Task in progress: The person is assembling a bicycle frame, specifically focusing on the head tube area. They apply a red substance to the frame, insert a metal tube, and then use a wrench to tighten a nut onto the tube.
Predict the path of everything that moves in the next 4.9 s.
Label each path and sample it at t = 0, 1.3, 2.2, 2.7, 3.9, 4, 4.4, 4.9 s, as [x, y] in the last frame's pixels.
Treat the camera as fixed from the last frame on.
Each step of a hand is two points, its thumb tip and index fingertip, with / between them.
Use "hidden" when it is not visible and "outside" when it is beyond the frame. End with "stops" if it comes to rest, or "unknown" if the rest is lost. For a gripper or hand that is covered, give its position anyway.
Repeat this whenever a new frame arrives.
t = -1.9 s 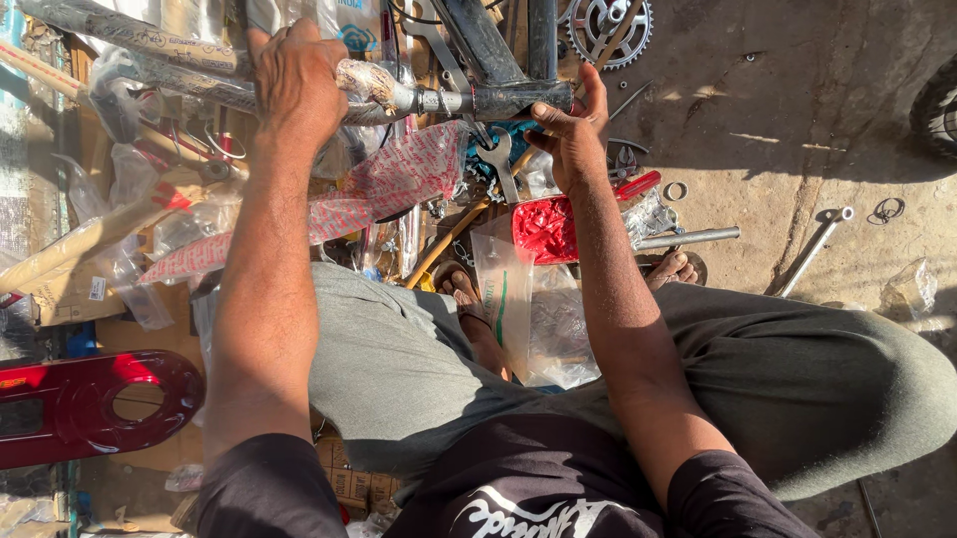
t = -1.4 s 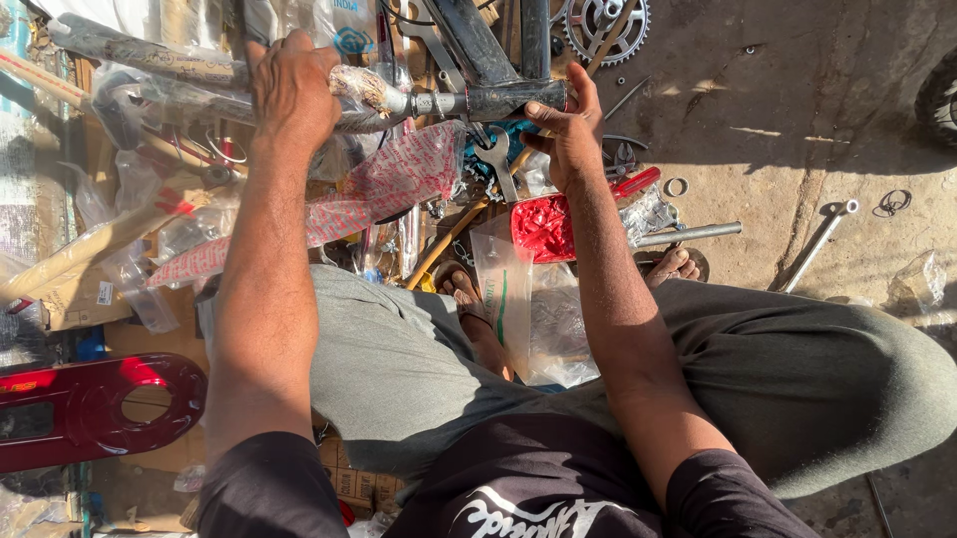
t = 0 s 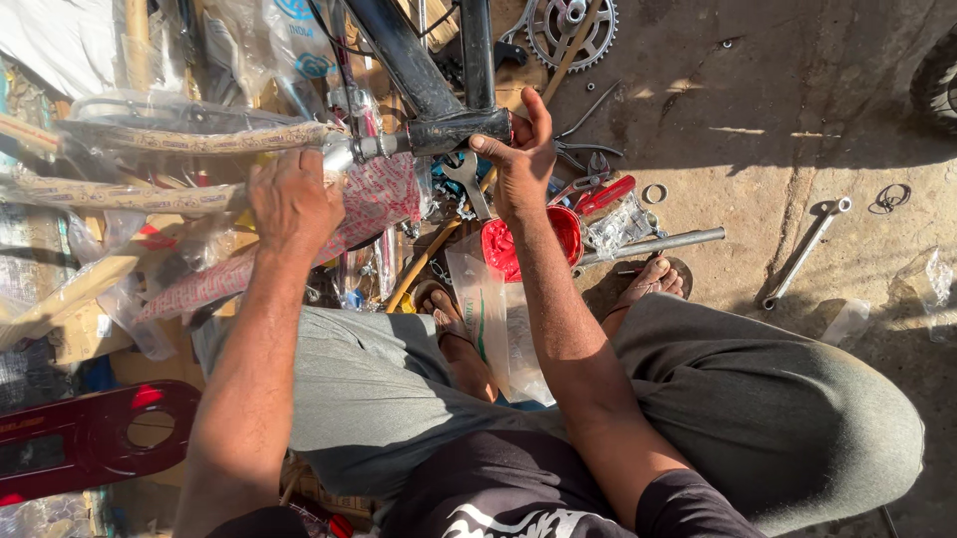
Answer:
black bicycle frame: [426, 87] [438, 101] [453, 99] [443, 102] stops
tub of red grease: [523, 245] [604, 208] [773, 158] stops
left hand: [339, 188]/[318, 167] [348, 178]/[342, 169] [368, 166]/[353, 169] [370, 131]/[365, 152] [370, 142]/[367, 146] [368, 140]/[360, 137] [372, 135]/[363, 151] [369, 142]/[360, 141]
right hand: [476, 142]/[525, 97] [657, 206]/[685, 176] [499, 121]/[492, 128] [481, 132]/[483, 134] [483, 135]/[474, 138] stops

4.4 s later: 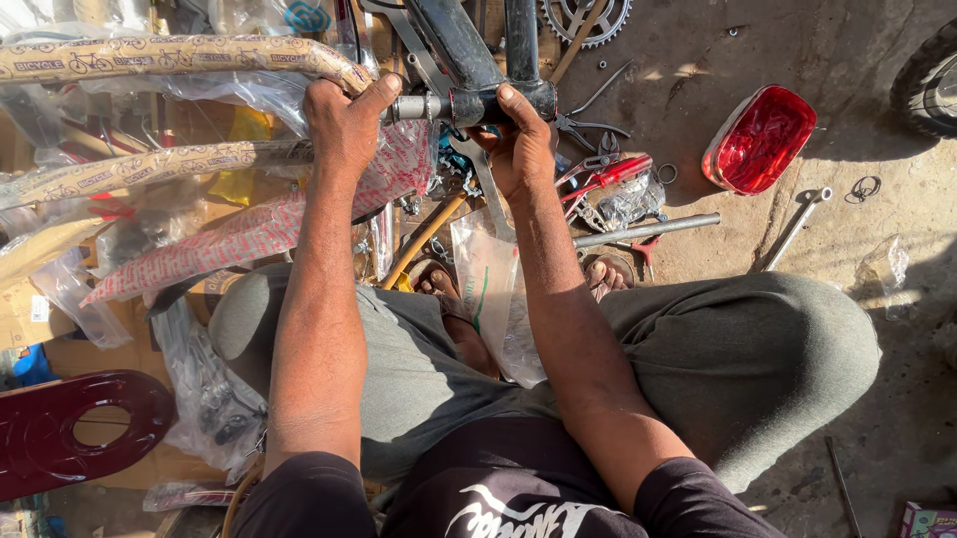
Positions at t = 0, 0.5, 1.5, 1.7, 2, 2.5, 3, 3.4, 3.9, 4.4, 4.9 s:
paper-wrapped bicycle fork: [224, 54] [226, 72] [216, 77] [212, 79] [199, 50] outside outside outside [163, 30] [200, 54] [275, 66]
black bicycle frame: [470, 57] [471, 57] [475, 51] [472, 61] [467, 45] [381, 29] [388, 30] [383, 41] [359, 77] [381, 77] [454, 67]
left hand: [396, 81]/[380, 100] [393, 88]/[379, 88] [390, 84]/[378, 80] [387, 81]/[376, 83] [383, 72]/[380, 93] [237, 61]/[221, 63] [240, 54]/[224, 53] [282, 64]/[273, 74] [307, 58]/[292, 91] [328, 60]/[317, 72] [396, 54]/[396, 68]
right hand: [508, 93]/[494, 96] [510, 92]/[494, 96] [601, 89]/[538, 66] [585, 32]/[514, 23] outside/[511, 14] [467, 21]/[450, 22] [470, 16]/[450, 16] [465, 39]/[442, 42] [507, 87]/[468, 84] [634, 152]/[641, 141] [671, 191]/[680, 184]

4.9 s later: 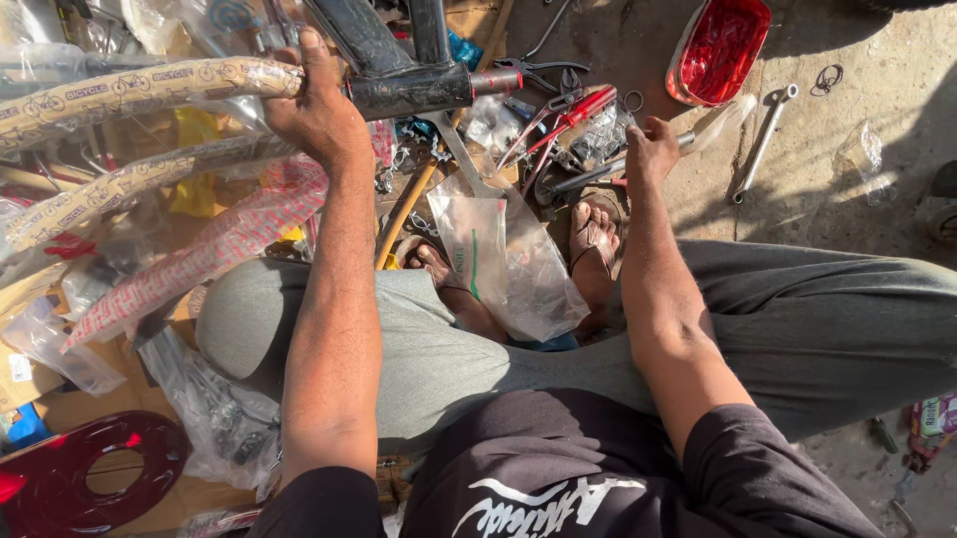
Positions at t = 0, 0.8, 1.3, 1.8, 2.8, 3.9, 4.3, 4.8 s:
paper-wrapped bicycle fork: [179, 81] [136, 83] [159, 59] [148, 68] [147, 68] [154, 64] stops
thin metal headset ring: [632, 100] [606, 75] [583, 53] [516, 80] stops
left hand: [307, 43]/[312, 58] [314, 55]/[295, 56] [334, 44]/[327, 59] [337, 49]/[328, 67] [342, 52]/[333, 75] [336, 47]/[332, 76] [337, 46]/[321, 62] [340, 44]/[322, 63]
right hand: [635, 132]/[643, 123] [628, 102]/[631, 93] [583, 49]/[580, 42] [516, 68]/[503, 60] [543, 47]/[530, 36] [590, 49]/[542, 28] [566, 24]/[514, 11] [557, 35]/[509, 27]

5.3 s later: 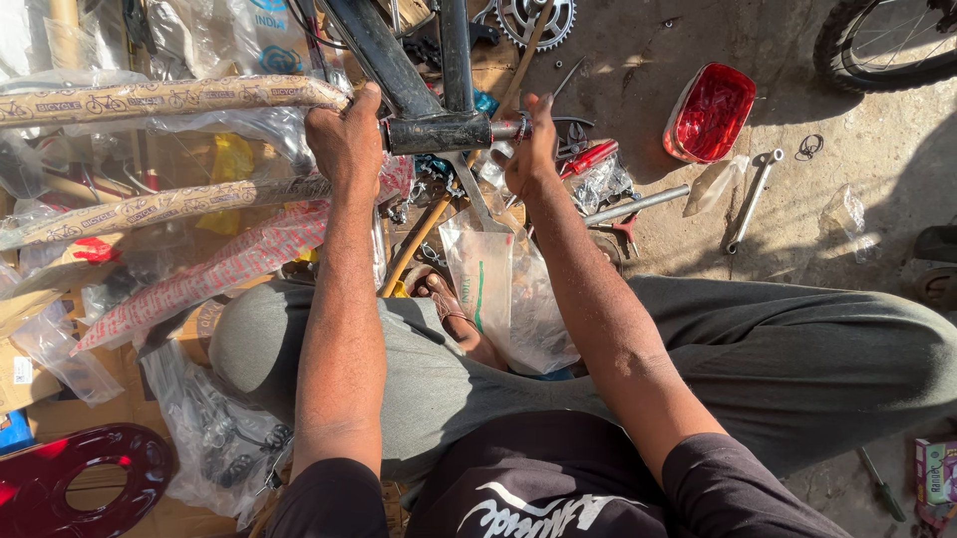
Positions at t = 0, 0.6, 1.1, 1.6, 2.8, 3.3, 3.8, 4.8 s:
paper-wrapped bicycle fork: [209, 94] [248, 98] [242, 102] [215, 101] [205, 105] [209, 106] [209, 104] [201, 105]
black threaded headset nut: hidden hidden [592, 196] [592, 204] [538, 130] [535, 133] stops
small crumpled clear plastic bag: [601, 185] [607, 179] [650, 135] [641, 155] stops
right hand: [552, 97]/[529, 99] [599, 192]/[631, 163] [625, 166]/[618, 156] [589, 212]/[600, 196] [538, 150]/[537, 107] [548, 114]/[530, 117] [540, 150]/[538, 115] [551, 102]/[533, 96]

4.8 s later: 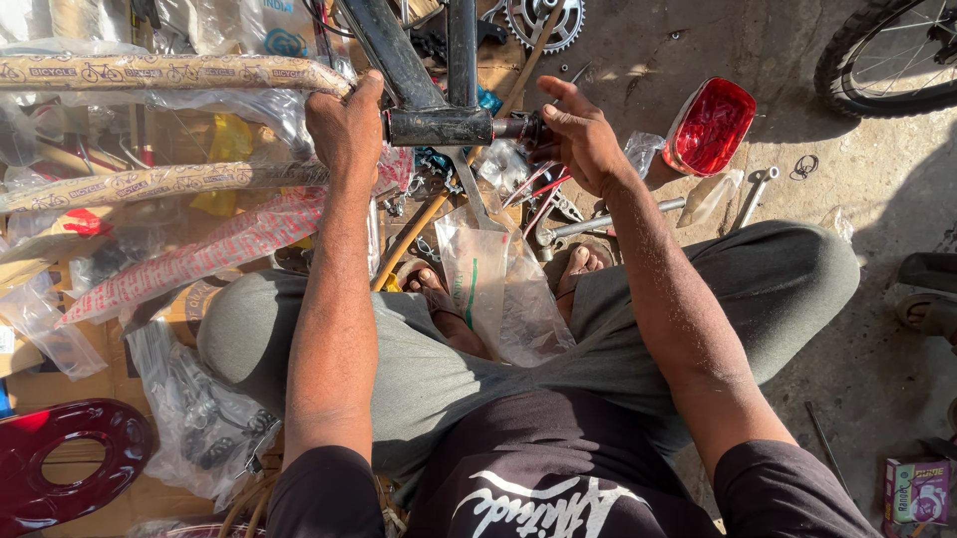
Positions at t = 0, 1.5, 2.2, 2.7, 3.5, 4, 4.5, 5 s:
left hand: [377, 77]/[366, 99] [374, 77]/[364, 99] [378, 78]/[357, 99] [382, 81]/[362, 99] [377, 93]/[357, 107] [375, 92]/[353, 105] [377, 91]/[353, 101] [374, 86]/[347, 96]
right hand: [556, 97]/[538, 92] [544, 126]/[537, 97] [526, 146]/[516, 89] [515, 150]/[509, 76] [498, 149]/[491, 80] [499, 143]/[495, 80] [494, 152]/[490, 88] [543, 94]/[525, 97]

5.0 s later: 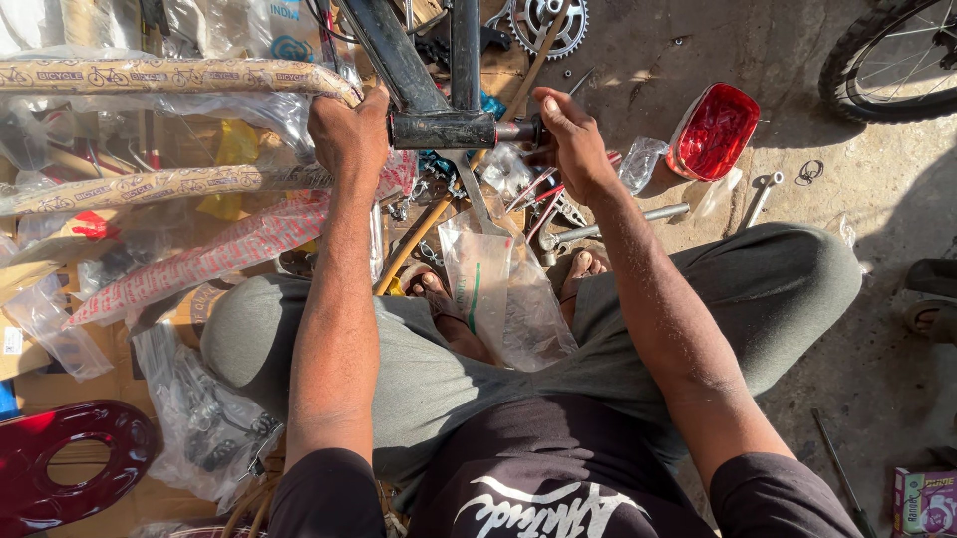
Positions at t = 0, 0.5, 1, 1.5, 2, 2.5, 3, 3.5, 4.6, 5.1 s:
left hand: [381, 90]/[353, 100] [379, 95]/[360, 106] [382, 97]/[359, 107] [384, 98]/[363, 108] [387, 100]/[366, 111] [389, 98]/[368, 113] [387, 97]/[361, 105] [387, 100]/[364, 112] [386, 103]/[369, 119] [384, 104]/[366, 120]
right hand: [548, 101]/[529, 103] [566, 101]/[549, 101] [580, 106]/[559, 104] [573, 109]/[553, 106] [573, 112]/[549, 110] [568, 107]/[543, 114] [553, 117]/[548, 104] [562, 113]/[545, 109] [563, 105]/[553, 105] [555, 111]/[553, 98]

